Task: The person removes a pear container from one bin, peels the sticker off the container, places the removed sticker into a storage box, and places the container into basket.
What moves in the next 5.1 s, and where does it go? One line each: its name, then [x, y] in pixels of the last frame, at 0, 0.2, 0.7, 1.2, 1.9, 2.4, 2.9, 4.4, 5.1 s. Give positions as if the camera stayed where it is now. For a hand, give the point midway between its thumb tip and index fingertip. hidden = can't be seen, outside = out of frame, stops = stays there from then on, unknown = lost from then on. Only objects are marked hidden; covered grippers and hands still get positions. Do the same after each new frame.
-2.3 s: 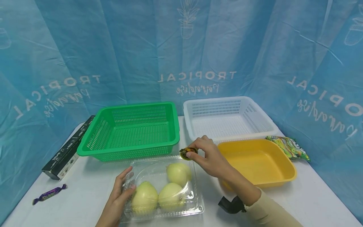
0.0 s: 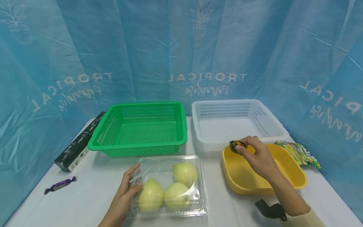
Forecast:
black and gold sticker: [237, 146] [242, 147] [251, 148] [256, 150] [263, 156] [265, 159] [264, 161] [262, 165] [261, 165]
right hand: [232, 147] [237, 148] [245, 149] [250, 151] [259, 157] [261, 159] [261, 162] [257, 166] [256, 167]

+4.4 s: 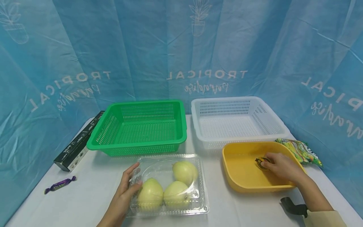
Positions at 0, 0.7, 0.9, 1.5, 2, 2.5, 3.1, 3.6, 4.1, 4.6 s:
right hand: [258, 164] [257, 166] [256, 166] [255, 165] [254, 164] [253, 163] [253, 157] [255, 150] [263, 138] [269, 130]

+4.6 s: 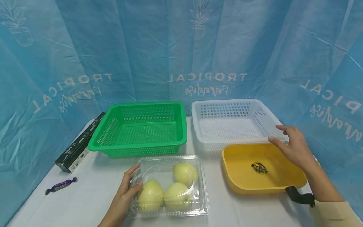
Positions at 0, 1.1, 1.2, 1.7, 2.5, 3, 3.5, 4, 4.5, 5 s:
right hand: [268, 132] [270, 121] [271, 121] [271, 121] [269, 124] [269, 125] stops

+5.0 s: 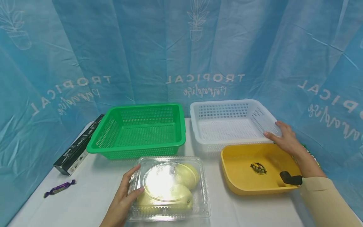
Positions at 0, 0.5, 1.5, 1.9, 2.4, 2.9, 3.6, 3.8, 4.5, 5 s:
clear plastic container of pears: [168, 189] [169, 189] [171, 184] [179, 175] [192, 156] [203, 139] [211, 127] [213, 124] [219, 114] [221, 116]
left hand: [139, 174] [140, 174] [136, 165] [143, 155] [154, 139] [167, 126] [178, 116] [181, 112] [190, 104] [194, 104]

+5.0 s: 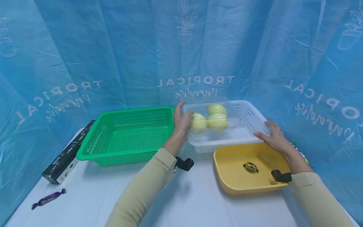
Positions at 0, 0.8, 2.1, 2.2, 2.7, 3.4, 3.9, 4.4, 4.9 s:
clear plastic container of pears: [212, 117] [215, 122] [219, 127] [219, 126] [221, 127] stops
left hand: [185, 106] [195, 107] [199, 115] [199, 116] [198, 118] [199, 121] stops

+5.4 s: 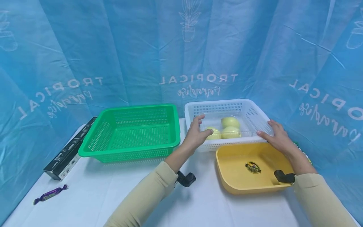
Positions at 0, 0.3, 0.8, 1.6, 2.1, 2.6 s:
left hand: [204, 122] [201, 123] [196, 126] [180, 130] [170, 132] [163, 136]

